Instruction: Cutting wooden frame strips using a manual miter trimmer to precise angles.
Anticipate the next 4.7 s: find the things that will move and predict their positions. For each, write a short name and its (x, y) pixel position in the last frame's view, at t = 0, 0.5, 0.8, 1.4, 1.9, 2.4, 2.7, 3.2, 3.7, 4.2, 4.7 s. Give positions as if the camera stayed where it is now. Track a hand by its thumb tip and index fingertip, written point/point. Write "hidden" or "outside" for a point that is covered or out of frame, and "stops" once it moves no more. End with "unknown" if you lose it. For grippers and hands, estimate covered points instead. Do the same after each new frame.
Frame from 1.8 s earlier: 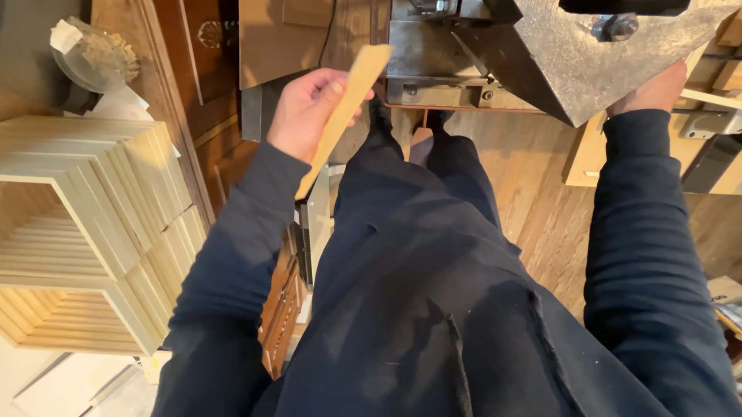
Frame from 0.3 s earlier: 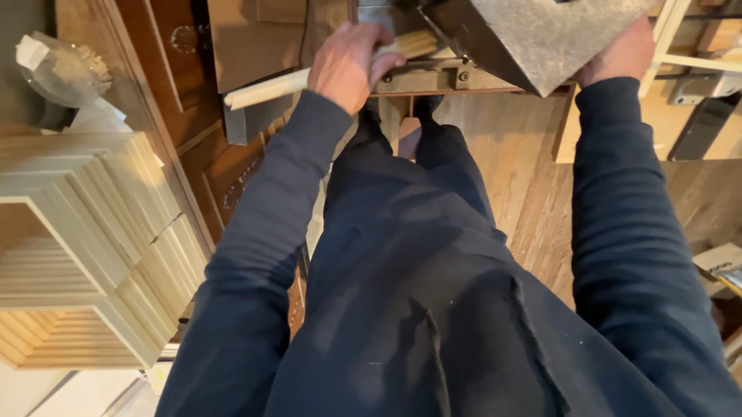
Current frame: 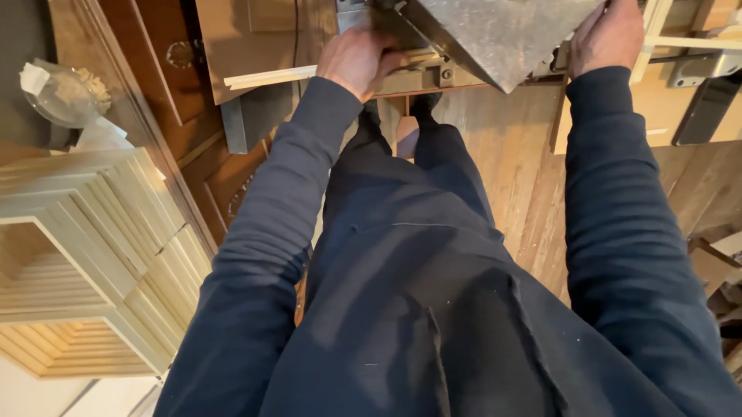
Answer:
bunch of short wooden strips: (334, 70) (328, 74) (327, 78) (315, 76) (314, 71) (320, 72) (320, 71) (317, 73) (315, 70) (311, 71) (307, 71)
long wooden strip: (691, 43) (704, 44) (713, 45) (738, 47) (702, 73) (664, 83) (633, 64) stops
small wooden stick: hidden hidden hidden hidden (567, 68) (566, 64) (642, 37) (648, 100) (465, 158) hidden hidden
left hand: (402, 56)/(393, 47) (392, 63)/(387, 54) (392, 67)/(391, 55) (381, 68)/(382, 52) (383, 62)/(377, 50) (384, 63)/(373, 53) (381, 62)/(376, 55) (379, 65)/(373, 58) (377, 62)/(372, 54) (375, 63)/(370, 52) (371, 63)/(365, 50)

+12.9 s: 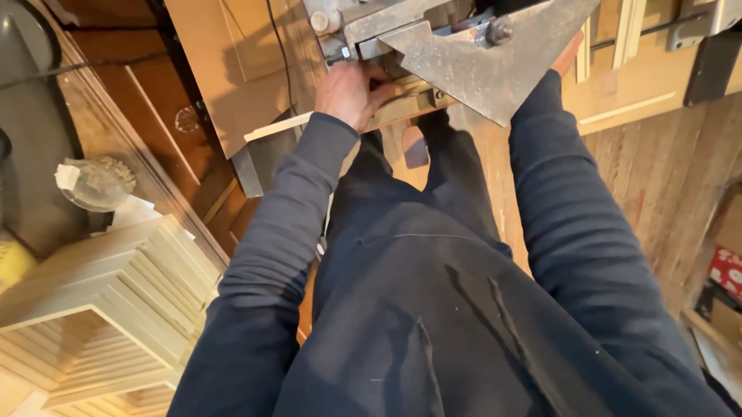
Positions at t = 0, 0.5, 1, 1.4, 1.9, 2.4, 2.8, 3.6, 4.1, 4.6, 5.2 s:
bunch of short wooden strips: (334, 110) (337, 114) (339, 117) (341, 151) (339, 173) (340, 175) (377, 181) (376, 194) (384, 185) (391, 178) (391, 179)
small wooden stick: hidden hidden hidden (485, 123) (470, 129) hidden hidden (451, 140) (458, 132) (474, 127) (474, 129)
left hand: (400, 88)/(386, 82) (399, 95)/(380, 86) (399, 102)/(381, 85) (411, 158)/(404, 135) (408, 180)/(398, 158) (408, 182)/(396, 160) (390, 152)/(394, 145) (385, 145)/(402, 156) (394, 173)/(401, 171) (390, 182)/(397, 180) (391, 183)/(398, 180)

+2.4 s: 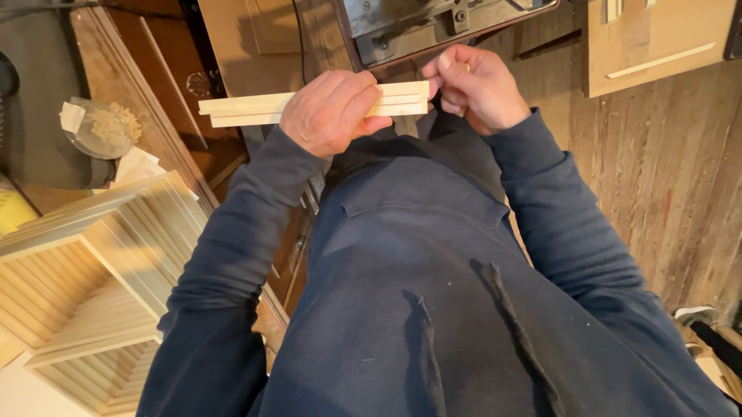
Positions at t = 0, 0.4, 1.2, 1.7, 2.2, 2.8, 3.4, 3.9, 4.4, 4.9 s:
bunch of short wooden strips: (315, 105) (360, 126) (361, 145) (371, 138) (379, 132) (380, 134) (380, 134) (396, 133) (629, 46) outside
small wooden stick: hidden hidden (441, 86) (450, 80) (468, 76) (468, 79) (469, 82) (482, 113) (625, 112) outside
left hand: (389, 120)/(374, 91) (373, 89)/(381, 91) (370, 89)/(392, 110) (381, 124)/(391, 127) (378, 135)/(387, 138) (379, 136)/(388, 138) (383, 134)/(388, 146) (396, 140)/(388, 149) (620, 50)/(637, 25) outside
right hand: (442, 64)/(432, 76) (453, 53)/(434, 60) (406, 87)/(402, 86) (423, 79)/(418, 79) (436, 72)/(433, 76) (435, 74)/(431, 74) (438, 77)/(434, 78) (503, 100)/(498, 100) (640, 91)/(633, 83) outside

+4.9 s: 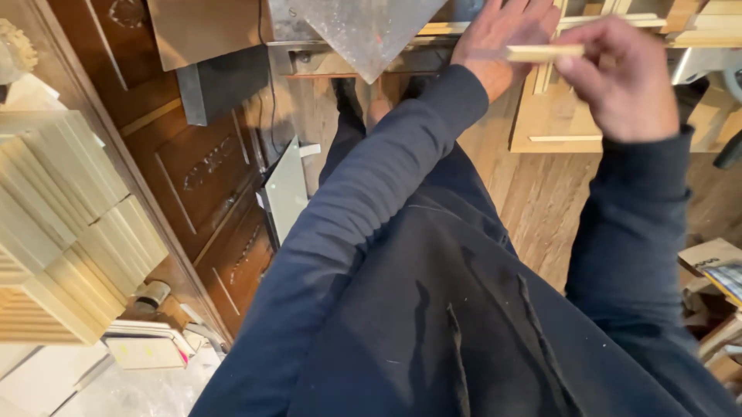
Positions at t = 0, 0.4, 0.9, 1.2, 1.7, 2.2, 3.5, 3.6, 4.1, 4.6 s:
bunch of short wooden strips: (539, 24) (535, 42) (539, 45) (539, 44) (540, 28) (545, 28) (504, 23) stops
small wooden stick: (545, 52) hidden hidden hidden hidden hidden (521, 87) (520, 87) (523, 86) (527, 89)
left hand: (539, 34)/(547, 11) (517, 23)/(549, 0) (516, 32)/(537, 16) (529, 52)/(531, 35) (521, 96)/(526, 88) (455, 44)/(454, 20) (468, 46)/(474, 9) (467, 52)/(480, 10) (463, 46)/(467, 9) (466, 40)/(471, 14)
right hand: (566, 67)/(560, 50) (517, 13)/outside (495, 33)/(501, 14) (476, 28)/(478, 10) (473, 16)/(463, 4) (474, 28)/(480, 14) (560, 12)/(536, 18) (559, 11)/(535, 18) (560, 9)/(535, 17) (563, 14)/(538, 22)

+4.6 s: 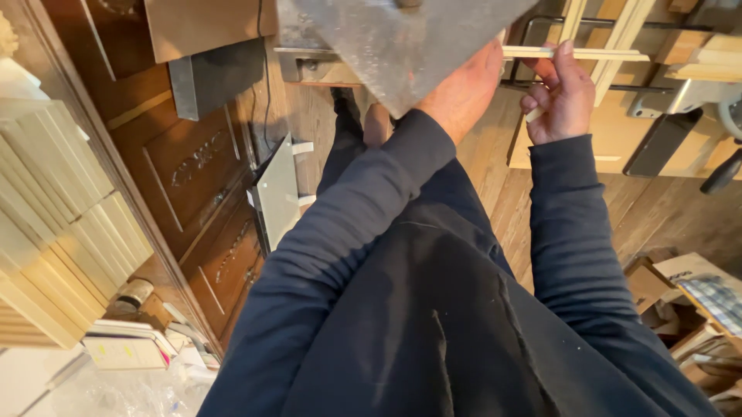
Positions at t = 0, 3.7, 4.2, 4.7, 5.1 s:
bunch of short wooden strips: (519, 52) (549, 67) (545, 60) (548, 57) (528, 56)
left hand: (480, 65)/(486, 40) (485, 60)/(492, 56) (480, 61)/(489, 52) (486, 60)/(487, 51) (482, 64)/(479, 53)

